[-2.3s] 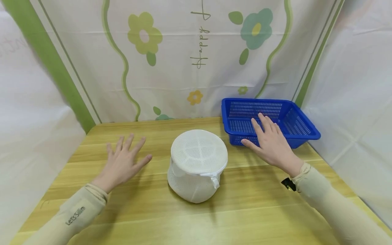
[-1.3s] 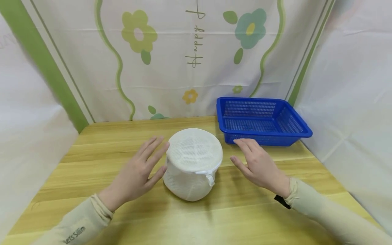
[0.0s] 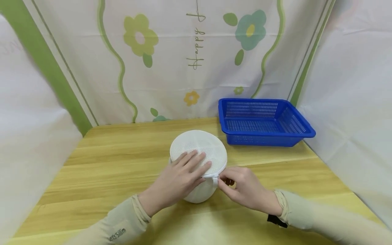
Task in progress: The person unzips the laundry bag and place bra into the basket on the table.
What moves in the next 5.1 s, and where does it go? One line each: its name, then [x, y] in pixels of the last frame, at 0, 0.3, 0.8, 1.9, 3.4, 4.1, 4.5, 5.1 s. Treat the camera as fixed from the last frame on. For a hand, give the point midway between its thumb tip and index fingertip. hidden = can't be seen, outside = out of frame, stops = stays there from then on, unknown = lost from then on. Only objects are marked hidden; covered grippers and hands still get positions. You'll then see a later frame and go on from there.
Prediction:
left hand: [206, 173] [208, 175] [213, 179] [200, 176] [195, 175] [199, 177] stops
right hand: [217, 184] [218, 185] [216, 181] [206, 184] [208, 179] [204, 185] [206, 186] [211, 183]

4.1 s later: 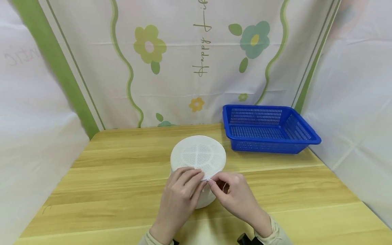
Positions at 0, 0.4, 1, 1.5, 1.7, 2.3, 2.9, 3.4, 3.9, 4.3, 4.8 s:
right hand: [209, 187] [212, 188] [216, 186] [212, 189] [212, 190] [215, 189] [218, 189] [214, 190] [215, 190] [217, 187] [213, 188]

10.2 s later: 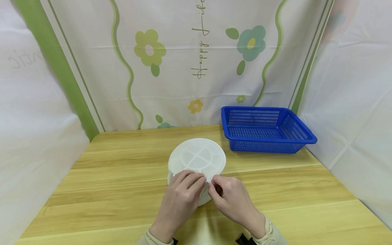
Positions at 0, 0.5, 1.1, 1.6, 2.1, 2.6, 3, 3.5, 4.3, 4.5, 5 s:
right hand: [213, 192] [216, 192] [217, 191] [214, 191] [214, 193] [215, 193] [217, 193] [217, 191] [217, 193] [217, 191] [221, 189]

